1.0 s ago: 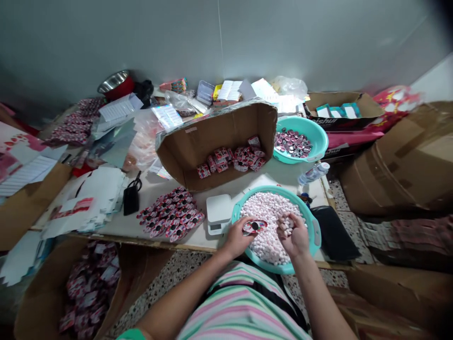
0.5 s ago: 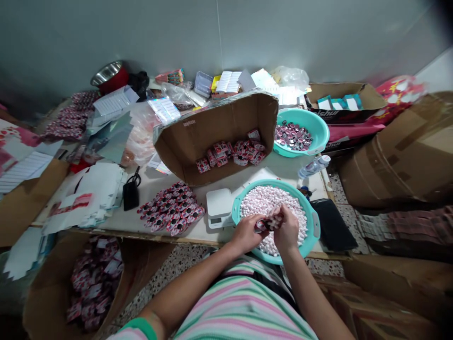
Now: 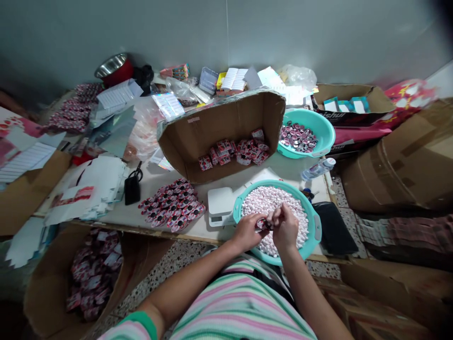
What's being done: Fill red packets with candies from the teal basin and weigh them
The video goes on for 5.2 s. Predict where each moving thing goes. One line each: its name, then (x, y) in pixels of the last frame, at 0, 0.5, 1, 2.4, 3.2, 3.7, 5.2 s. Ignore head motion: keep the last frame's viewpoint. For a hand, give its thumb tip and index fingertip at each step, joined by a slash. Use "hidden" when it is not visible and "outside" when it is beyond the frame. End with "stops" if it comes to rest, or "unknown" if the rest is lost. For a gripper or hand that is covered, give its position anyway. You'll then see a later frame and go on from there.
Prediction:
red candy packet: (263, 226) (264, 224) (243, 205) (219, 199) stops
left hand: (268, 233)/(271, 219) (270, 231)/(273, 217) (247, 210)/(243, 199) (202, 228)/(199, 220) (169, 246)/(171, 243) (155, 248)/(158, 244) (147, 252)/(152, 250)
right hand: (284, 203)/(278, 218) (292, 201)/(286, 212) (315, 208)/(308, 216) (281, 229)/(278, 236) (256, 230)/(264, 224) (255, 222)/(259, 221) (272, 217)/(273, 222)

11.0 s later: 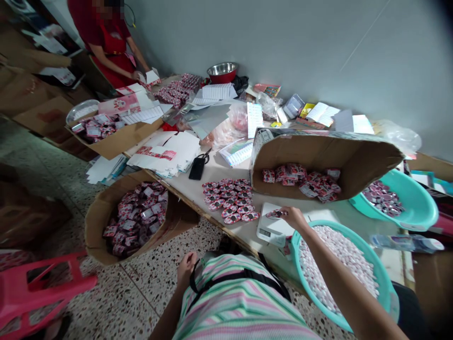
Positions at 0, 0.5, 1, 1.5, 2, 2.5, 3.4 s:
left hand: (195, 253)/(196, 254) (195, 253)/(196, 254) (196, 254)/(196, 254) (196, 253)/(197, 253) (197, 252)/(196, 253) (200, 248)/(200, 249) (202, 246)/(202, 249)
right hand: (283, 215)/(279, 213) (284, 215)/(279, 213) (283, 215)/(279, 213) (284, 215)/(279, 212) (309, 227)/(308, 227) (310, 248)/(311, 245) (331, 254)/(331, 254)

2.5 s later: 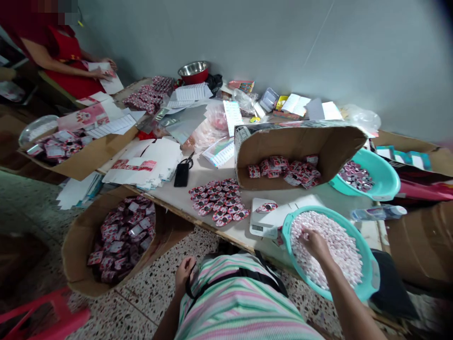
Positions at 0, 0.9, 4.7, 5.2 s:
right hand: (300, 236)/(300, 232) (319, 238)/(318, 238) (288, 202)/(284, 200) (298, 204)/(294, 200)

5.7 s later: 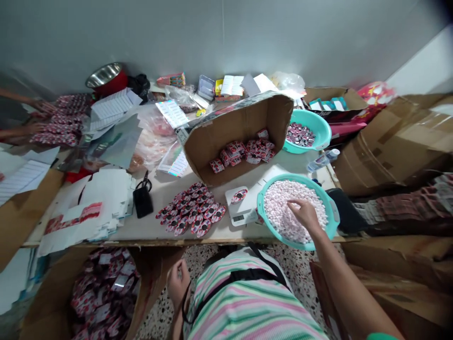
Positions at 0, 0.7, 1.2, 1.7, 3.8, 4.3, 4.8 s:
red candy packet: (239, 196) (239, 194) (196, 246) (181, 241) hidden hidden hidden
right hand: (289, 203)/(287, 202) (321, 246)/(321, 244) (299, 221)/(299, 218) (272, 240)/(274, 233) unknown

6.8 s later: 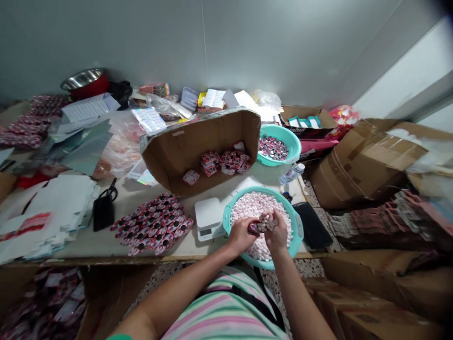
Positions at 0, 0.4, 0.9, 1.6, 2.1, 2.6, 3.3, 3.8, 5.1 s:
red candy packet: (257, 227) (259, 229) (257, 226) (256, 224) (251, 223) (252, 231) (243, 219) (242, 221) (251, 235)
left hand: (258, 235)/(261, 222) (261, 237)/(262, 223) (260, 235)/(259, 220) (259, 234)/(257, 220) (256, 231)/(252, 218) (256, 237)/(258, 225) (246, 226)/(243, 215) (246, 229)/(244, 215) (253, 241)/(255, 230)
right hand: (274, 210)/(272, 220) (276, 210)/(270, 215) (278, 207)/(266, 213) (293, 208)/(280, 214) (275, 221)/(273, 219) (262, 227)/(257, 217) (251, 228)/(253, 222) (264, 219)/(264, 227) (268, 211)/(266, 226)

